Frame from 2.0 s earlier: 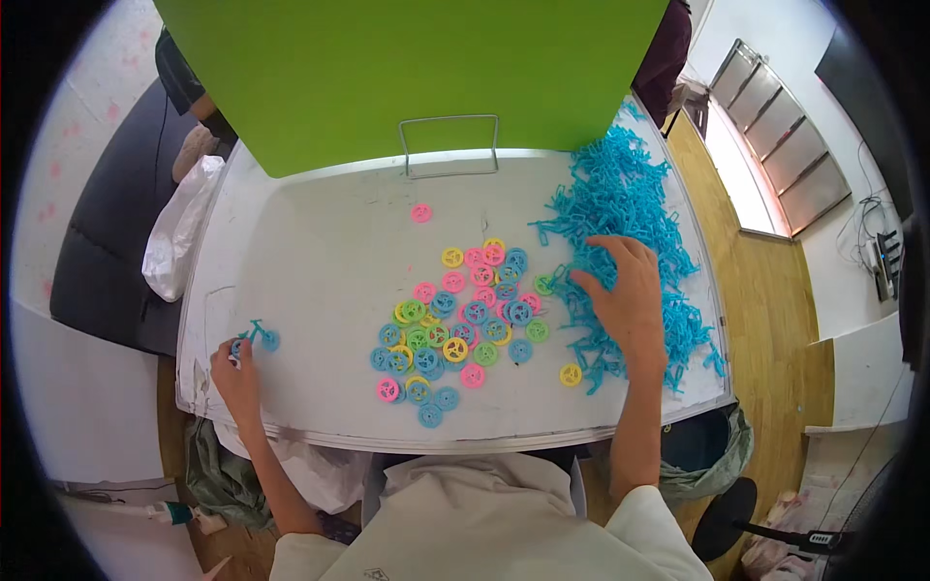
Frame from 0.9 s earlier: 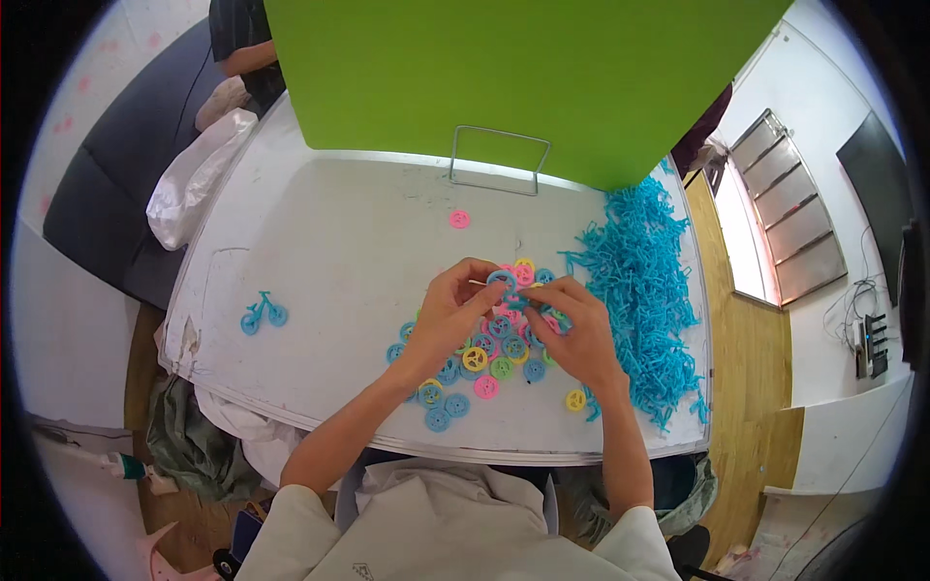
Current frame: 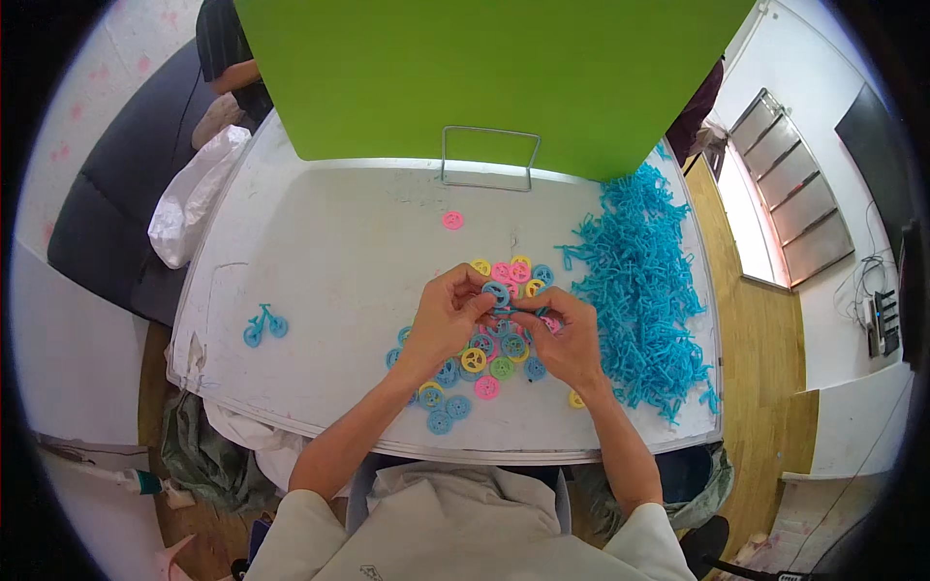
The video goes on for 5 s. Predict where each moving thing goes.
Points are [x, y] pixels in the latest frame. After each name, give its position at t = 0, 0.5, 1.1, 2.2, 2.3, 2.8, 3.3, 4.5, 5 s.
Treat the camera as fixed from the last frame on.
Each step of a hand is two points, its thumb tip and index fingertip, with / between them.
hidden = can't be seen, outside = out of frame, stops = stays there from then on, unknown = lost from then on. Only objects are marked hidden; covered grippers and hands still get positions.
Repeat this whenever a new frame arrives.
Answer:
right hand: [520, 316]/[520, 306] [519, 316]/[517, 302] [523, 312]/[517, 305] [518, 314]/[518, 306] [517, 314]/[517, 306] [516, 307]/[520, 305] [528, 296]/[535, 278] [518, 305]/[518, 288] [517, 305]/[520, 289]

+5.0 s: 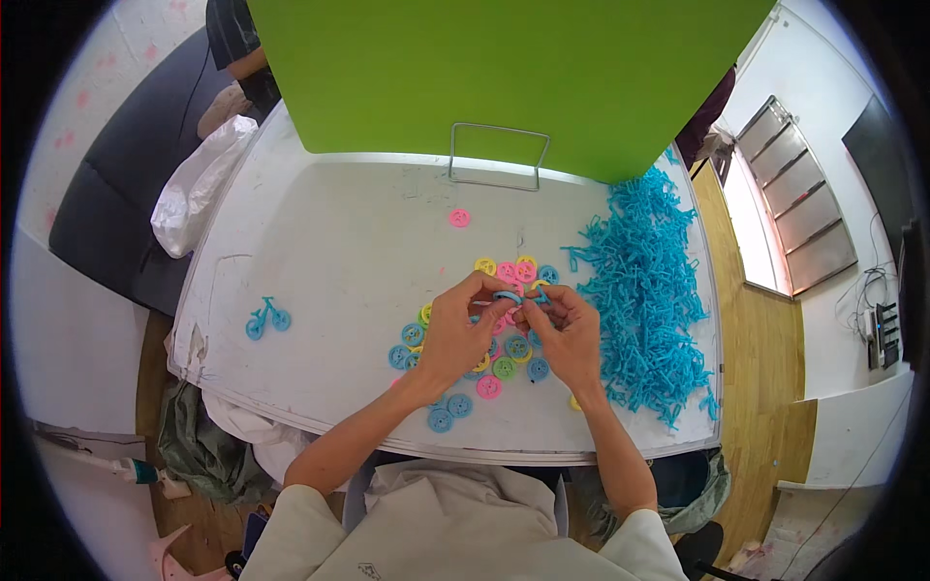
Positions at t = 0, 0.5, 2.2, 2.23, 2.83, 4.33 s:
blue toy bicycle frame: [535, 298] [538, 300] [526, 307] [527, 307] [334, 294] [300, 290]
blue toy wheel: [507, 298] [509, 297] hidden hidden [349, 306] [317, 296]
blue toy wheel: hidden hidden [505, 300] [504, 300] [318, 297] [287, 304]
left hand: [506, 300]/[505, 290] [507, 303]/[504, 291] [496, 292]/[503, 276] [497, 292]/[505, 277] [315, 285]/[322, 277] [529, 288]/[522, 281]
right hand: [524, 306]/[528, 290] [528, 307]/[532, 288] [524, 314]/[529, 297] [524, 315]/[527, 296] [591, 299]/[599, 270] [575, 289]/[588, 267]

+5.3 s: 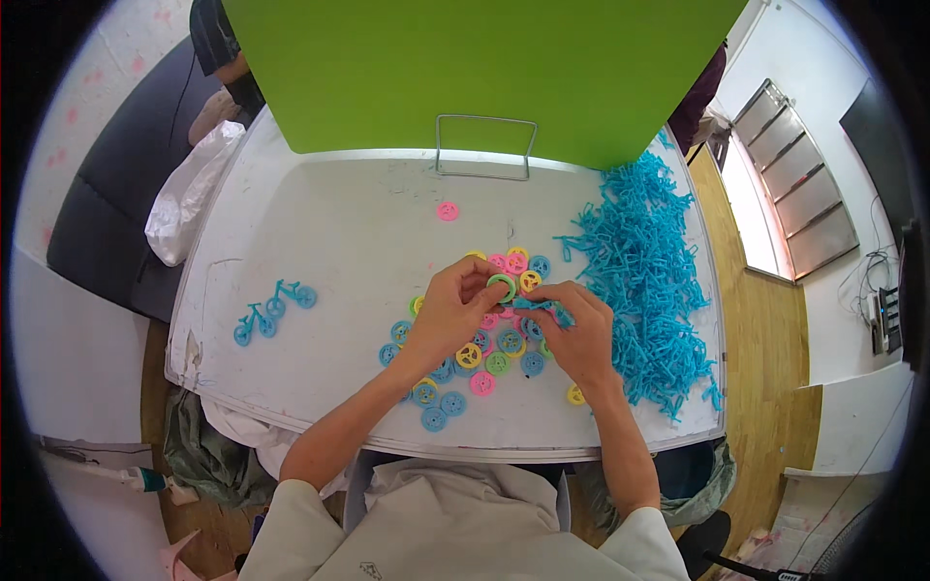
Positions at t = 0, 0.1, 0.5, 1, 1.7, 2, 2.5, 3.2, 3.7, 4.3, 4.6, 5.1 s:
left hand: [505, 286]/[505, 281] [503, 286]/[503, 280] [497, 290]/[501, 281] [501, 293]/[524, 279] [493, 289]/[518, 279] [495, 288]/[514, 273] [489, 294]/[513, 281] [488, 288]/[506, 278] [487, 290]/[507, 277] [487, 291]/[499, 282] [485, 289]/[502, 283] [482, 297]/[489, 283]
right hand: [533, 310]/[535, 296] [531, 311]/[533, 298] [529, 315]/[530, 305] [529, 303]/[531, 297] [526, 299]/[519, 298] [526, 300]/[532, 294] [528, 297]/[520, 296] [525, 296]/[530, 297] [524, 294]/[524, 297] [524, 294]/[527, 300] [529, 290]/[524, 298] [519, 292]/[520, 297]

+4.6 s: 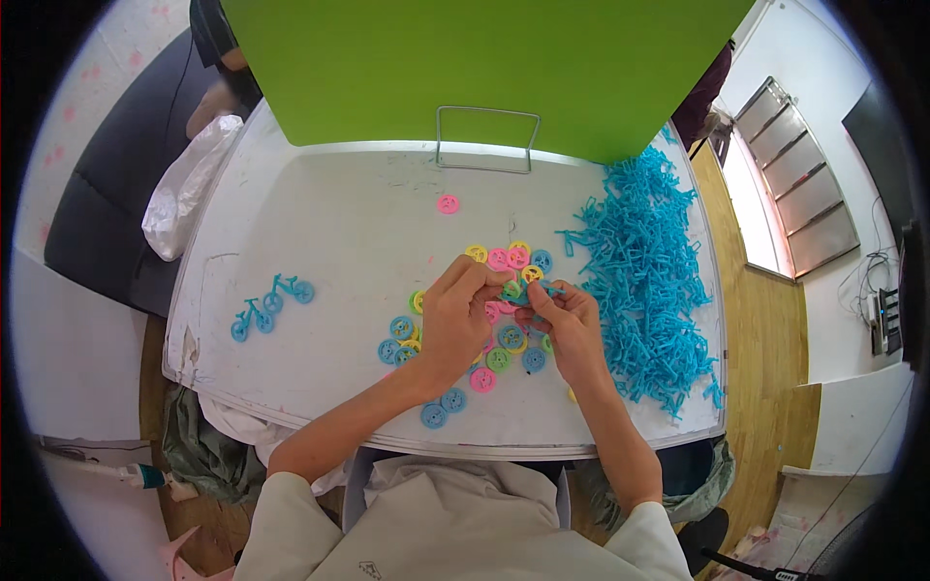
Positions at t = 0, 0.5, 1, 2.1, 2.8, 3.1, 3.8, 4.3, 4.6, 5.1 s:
blue toy bicycle frame: [538, 293] [529, 289] [527, 296] [540, 285] [531, 281] [530, 283] [535, 299] [558, 272] [545, 290] [537, 289]
green toy wheel: [510, 292] [497, 291] [492, 296] [518, 284] [505, 282] [504, 286] [506, 294] [560, 304] [558, 305] hidden
left hand: [486, 283]/[503, 278] [483, 292]/[490, 277] [476, 294]/[489, 276] [502, 286]/[519, 265] [493, 285]/[502, 266] [495, 285]/[498, 269] [496, 304]/[495, 289] [469, 299]/[466, 272] [432, 309]/[426, 293] [452, 309]/[442, 300]
right hand: [531, 285]/[526, 293] [520, 287]/[521, 292] [514, 305]/[523, 288] [533, 284]/[533, 269] [521, 287]/[528, 271] [523, 291]/[531, 271] [534, 303]/[545, 285] [563, 271]/[556, 252] [525, 291]/[528, 266] [524, 288]/[517, 282]

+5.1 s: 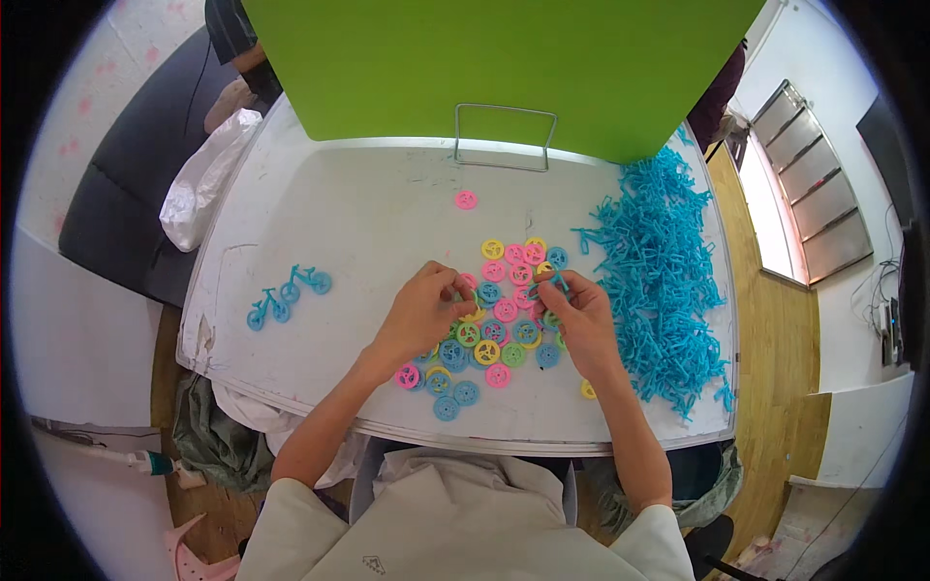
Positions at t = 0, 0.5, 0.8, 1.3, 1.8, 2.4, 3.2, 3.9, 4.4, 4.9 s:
blue toy bicycle frame: [554, 285] [550, 285] [549, 285] [555, 287] [542, 294] [534, 291] [544, 289] [533, 295] [531, 296] [351, 272]
green toy wheel: hidden hidden hidden hidden hidden hidden [527, 321] [513, 328] [515, 316] [401, 314]
green toy wheel: hidden hidden hidden [516, 285] [506, 288] [507, 279] [521, 279] [516, 276] [514, 274] [339, 254]
left hand: [469, 303]/[460, 294] [461, 300]/[455, 285] [479, 295]/[476, 275] [513, 280]/[509, 280] [503, 285]/[500, 282] [505, 277]/[507, 268] [509, 274]/[520, 264] [504, 274]/[510, 263] [502, 272]/[507, 262] [337, 252]/[346, 243]
right hand: [541, 283]/[534, 278] [534, 288]/[530, 282] [529, 292]/[533, 281] [535, 294]/[542, 281] [524, 301]/[529, 290] [533, 299]/[539, 276] [537, 290]/[543, 281] [529, 288]/[535, 286] [532, 290]/[540, 282] [598, 265]/[604, 249]

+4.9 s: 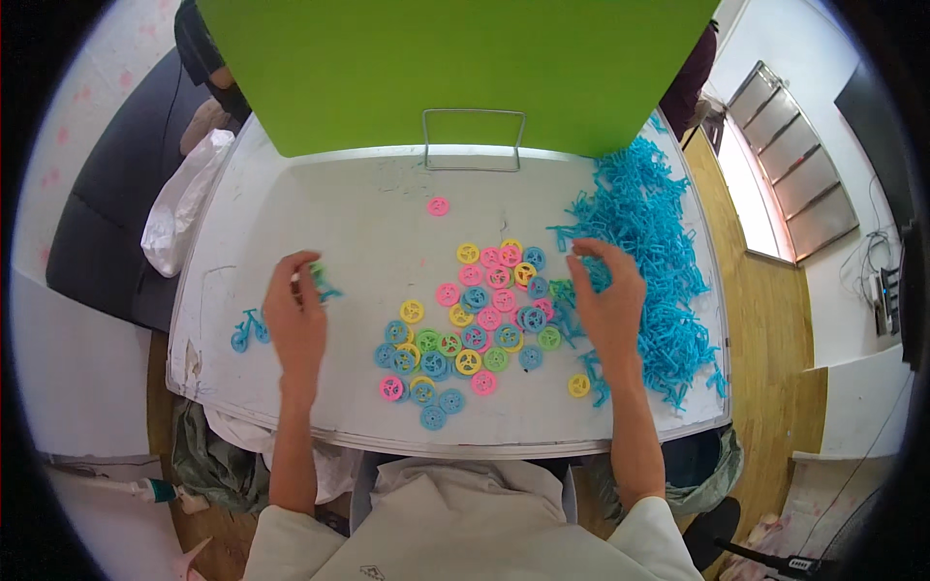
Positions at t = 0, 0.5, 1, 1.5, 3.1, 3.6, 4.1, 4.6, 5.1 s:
blue toy bicycle frame: [325, 290] [296, 340] stops
green toy wheel: [378, 329] [280, 332] stops
green toy wheel: [312, 273] [311, 325] stops
blue toy bicycle frame: [562, 234] [563, 233] [548, 249] [519, 272] [517, 273] [502, 296] [540, 273] [533, 282] [528, 266]
pink toy wheel: hidden hidden [488, 255] [484, 269] [493, 266] [490, 264] [472, 265] [479, 274] [492, 272]
left hand: [310, 271]/[319, 261] [476, 286]/[475, 267] [491, 257]/[488, 246] [484, 260]/[485, 260] [483, 260]/[487, 258] [483, 263]/[488, 260] [479, 271]/[472, 257] [484, 272]/[479, 264] [484, 270]/[497, 262]
right hand: [575, 263]/[580, 245] [571, 250]/[572, 231] [537, 259]/[536, 246] [508, 282]/[508, 265] [510, 275]/[516, 264] [514, 291]/[503, 265] [518, 280]/[521, 264] [514, 287]/[518, 269] [517, 277]/[513, 265]

